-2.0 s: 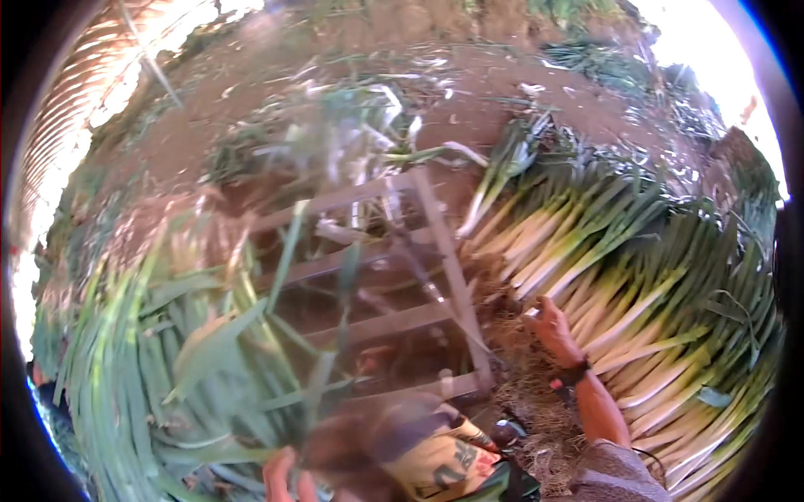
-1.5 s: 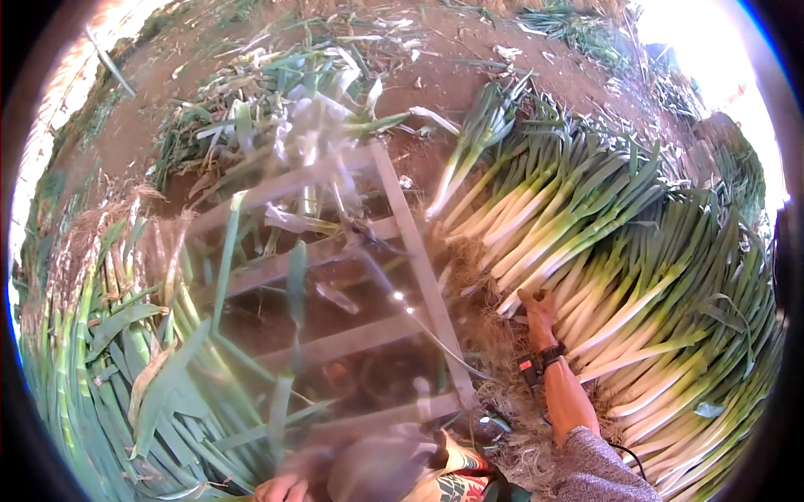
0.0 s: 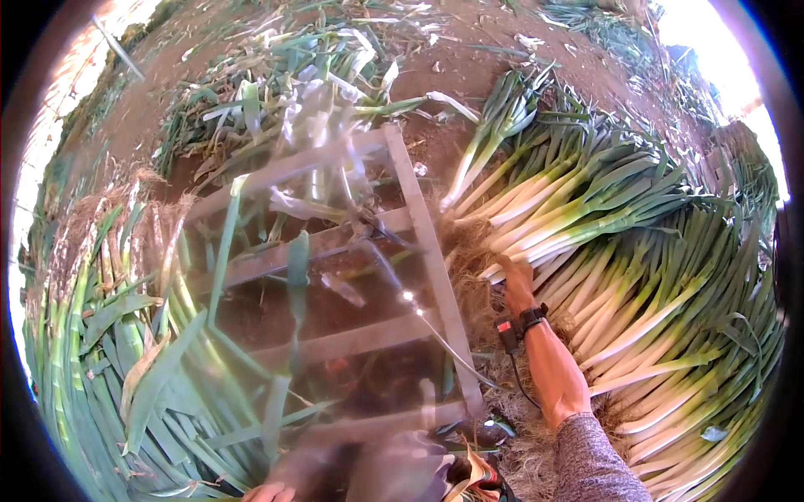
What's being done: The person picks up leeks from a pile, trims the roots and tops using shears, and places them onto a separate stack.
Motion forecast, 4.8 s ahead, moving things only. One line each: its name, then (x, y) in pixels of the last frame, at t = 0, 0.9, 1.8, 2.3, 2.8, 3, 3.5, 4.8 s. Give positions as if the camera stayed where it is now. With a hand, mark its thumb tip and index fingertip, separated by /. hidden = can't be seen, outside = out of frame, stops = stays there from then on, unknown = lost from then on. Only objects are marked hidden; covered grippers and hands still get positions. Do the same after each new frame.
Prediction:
air-hose peeling gun: (369, 225) (369, 225) (369, 225) (369, 225) (380, 259) (381, 297) (373, 294) (371, 312)
bunch of peeled leeks: (565, 211) (558, 209) (555, 199) stops
left hand: (291, 501)/(287, 489) (298, 499)/(294, 485) (293, 498)/(288, 484) (315, 484)/(312, 477) (302, 487)/(284, 477) (252, 489)/(227, 477) (126, 457)/(78, 435) (300, 476)/(261, 469)
right hand: (497, 255)/(498, 250) (498, 267)/(508, 263) (563, 246)/(578, 226) (405, 315)/(397, 267) (405, 289)/(407, 231) (403, 319)/(401, 270) (408, 321)/(406, 273) (403, 332)/(400, 283)

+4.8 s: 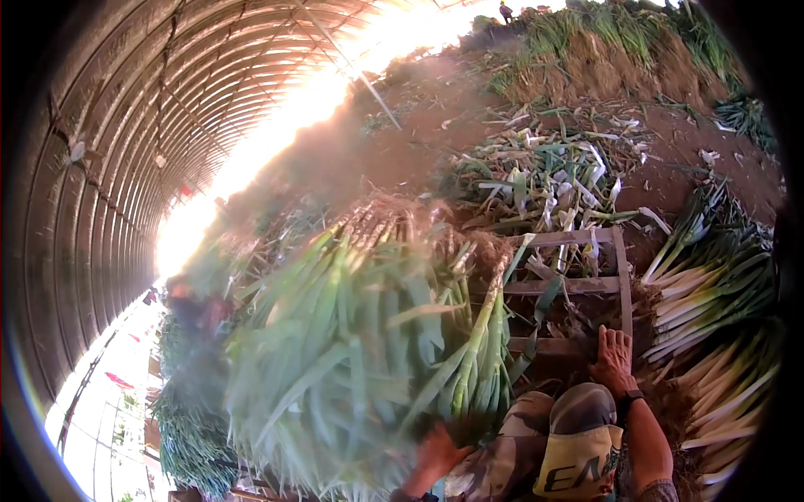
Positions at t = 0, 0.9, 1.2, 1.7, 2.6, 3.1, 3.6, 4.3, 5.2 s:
left hand: (464, 438)/(436, 421) (507, 345)/(495, 335) (487, 319)/(482, 321) (459, 304)/(452, 299) (485, 319)/(476, 316) (467, 313)/(458, 292) (434, 317)/(405, 285) (461, 369)/(435, 343) (500, 340)/(494, 329)
right hand: (593, 364)/(604, 326) (589, 363)/(605, 328) (590, 364)/(607, 328) (592, 367)/(606, 330) (587, 366)/(605, 329) (591, 367)/(607, 330) (589, 364)/(604, 328) (591, 360)/(605, 327) (579, 377)/(588, 354)

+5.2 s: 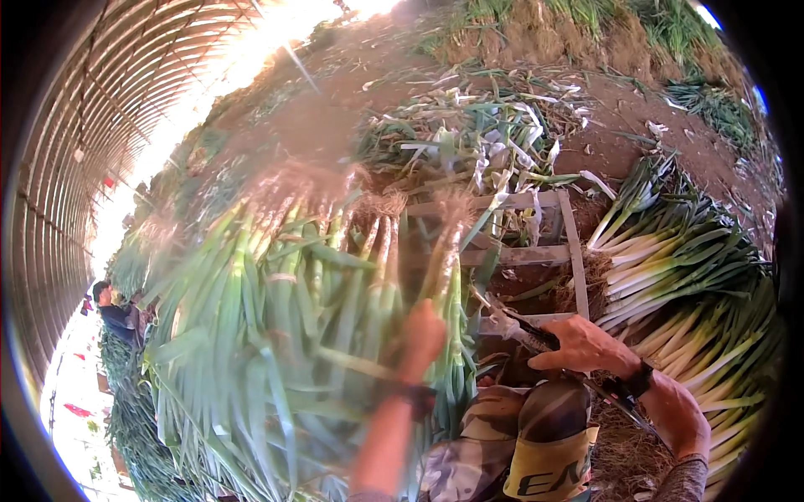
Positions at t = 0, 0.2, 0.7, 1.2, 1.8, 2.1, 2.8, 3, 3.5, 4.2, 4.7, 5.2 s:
air-hose peeling gun: (530, 333) (525, 337) (515, 347) (495, 296) (477, 252) (506, 288) (510, 339) (507, 356) (487, 324) (466, 267) (533, 343) (512, 339)
thick leek: (452, 314) (450, 329) (450, 321) (453, 305) (454, 293) (456, 295) (494, 313) stops
long leek: hidden hidden (421, 315) (421, 315) (421, 315) (421, 315) (419, 326) (427, 329) (432, 331) (435, 309) (450, 314) (453, 315)
left hand: (436, 319)/(427, 307) (409, 324)/(395, 309) (458, 333)/(449, 323) (466, 313)/(450, 308) (467, 306)/(452, 302) (462, 310)/(445, 302) (446, 349)/(441, 339) (425, 354)/(415, 344) (440, 351)/(426, 345) (442, 340)/(430, 331) (452, 328)/(439, 313) (425, 336)/(420, 329)
right hand: (536, 365)/(543, 336) (533, 368)/(546, 342) (527, 374)/(539, 350) (501, 323)/(519, 305) (480, 270)/(497, 264) (511, 310)/(521, 302) (522, 366)/(530, 343) (524, 379)/(536, 356) (503, 351)/(514, 339) (475, 287)/(496, 286) (544, 377)/(546, 340) (526, 365)/(530, 341)

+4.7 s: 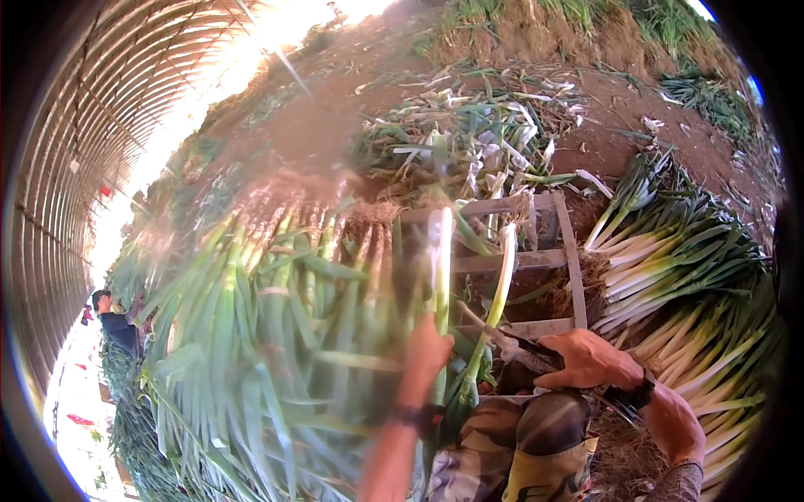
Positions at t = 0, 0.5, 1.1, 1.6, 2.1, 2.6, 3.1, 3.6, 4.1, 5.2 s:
air-hose peeling gun: (528, 351) (506, 348) (462, 332) (459, 300) (467, 308) (462, 277) (492, 324) (455, 352) (442, 354) (426, 282)
long leek: (441, 326) (465, 333) stops
thin leek: hidden (411, 319) (408, 315) (412, 313) (421, 322) (425, 316) (441, 325) (450, 322) stops
left hand: (446, 335)/(433, 320) (419, 345)/(413, 337) (415, 333)/(413, 321) (415, 328)/(409, 325) (421, 340)/(416, 335) (427, 342)/(420, 332) (445, 351)/(438, 347) (397, 340)/(395, 332) (404, 342)/(387, 326) (411, 337)/(391, 318)
right hand: (539, 386)/(541, 348) (521, 373)/(525, 348) (477, 359)/(494, 341) (467, 327)/(486, 315) (478, 332)/(492, 323) (469, 295)/(484, 295) (503, 350)/(514, 331) (476, 380)/(488, 358) (465, 378)/(479, 358) (436, 301)/(454, 298)

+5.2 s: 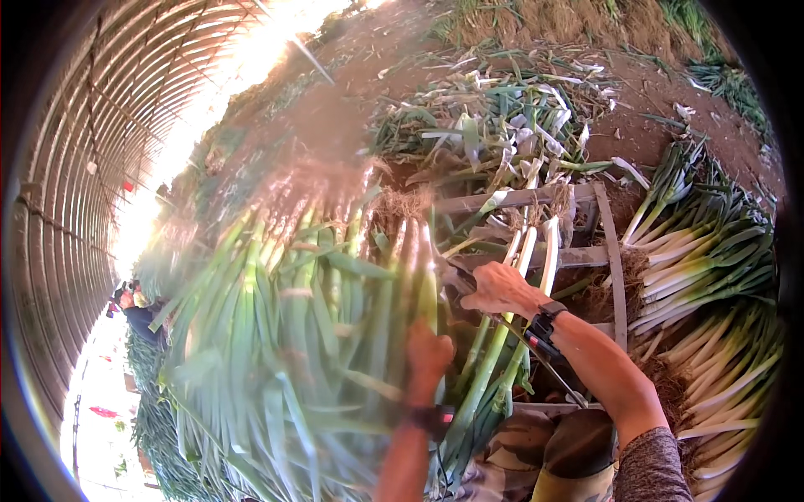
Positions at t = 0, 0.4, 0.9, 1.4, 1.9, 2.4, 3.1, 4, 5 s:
air-hose peeling gun: (460, 280) (504, 329) (507, 307) (495, 372) (491, 325) (482, 286) (482, 324) (475, 301) (486, 339)
leek: (427, 320) (437, 323) (466, 338) (453, 339) stops
leek: (402, 316) (402, 316) (402, 316) (430, 339) (430, 334) (433, 327) (431, 326) (434, 325) (426, 331)
slender leek: (383, 307) (383, 307) (383, 307) (383, 307) (383, 307) (383, 307) (383, 307) (383, 307) (400, 324)
left hand: (442, 336)/(421, 315) (446, 338)/(437, 327) (472, 365)/(460, 350) (445, 350)/(425, 346) (436, 339)/(423, 333) (440, 336)/(427, 319) (433, 335)/(423, 311) (440, 334)/(429, 320) (412, 331)/(403, 322)
right hand: (469, 301)/(489, 297) (518, 360)/(531, 343) (518, 336)/(538, 319) (516, 400)/(534, 376) (504, 354)/(524, 344) (492, 313)/(513, 309) (494, 354)/(513, 347) (487, 331)/(511, 323) (501, 364)/(521, 354)

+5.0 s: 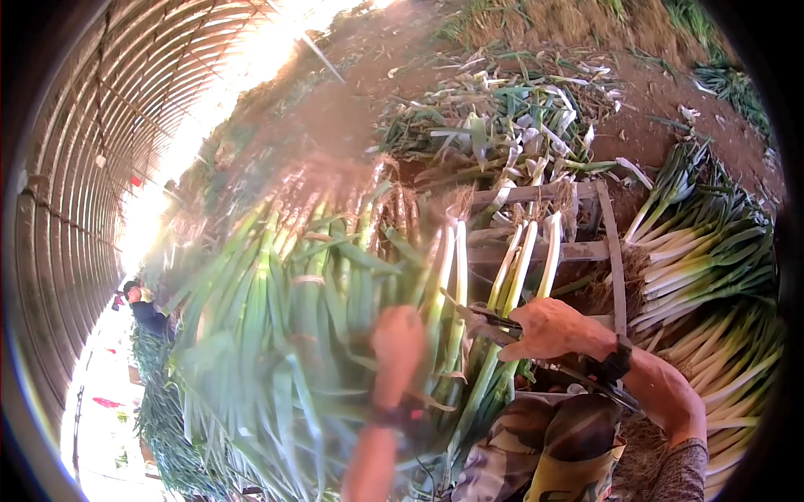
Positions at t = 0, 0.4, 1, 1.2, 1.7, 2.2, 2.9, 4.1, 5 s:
air-hose peeling gun: (492, 326) (467, 329) (459, 317) (466, 298) (464, 270) (481, 331) (553, 303) (589, 309) (589, 309)
thick leek: (543, 296) (543, 296) (543, 296) (543, 296) (543, 296) (543, 296) (543, 296) (529, 322) (530, 300)
long leek: (502, 329) (502, 329) (502, 329) (502, 329) (502, 329) (502, 329) (502, 329) (502, 329) (511, 295)
leek: (457, 326) (457, 326) (457, 326) (457, 326) (457, 326) (457, 326) (465, 317) (490, 308) (490, 294)
leek: (435, 320) (435, 320) (435, 320) (435, 320) (435, 320) (435, 320) (443, 313) (470, 305) (470, 292)
slender leek: (411, 307) (406, 309) (406, 310) (414, 305) (414, 298) (409, 302) (429, 306) (435, 304) (452, 285)
left hand: (421, 319)/(413, 311) (403, 309)/(396, 301) (383, 311)/(386, 302) (391, 307)/(394, 298) (418, 310)/(414, 300) (417, 307)/(406, 298) (447, 309)/(433, 293) (489, 315)/(475, 313) (494, 320)/(476, 309)
right hand: (506, 350)/(526, 342) (485, 360)/(506, 342) (475, 348)/(492, 337) (484, 324)/(498, 319) (475, 291)/(488, 291) (500, 362)/(512, 341) (553, 336)/(575, 317) (527, 304)/(537, 305) (518, 308)/(502, 301)

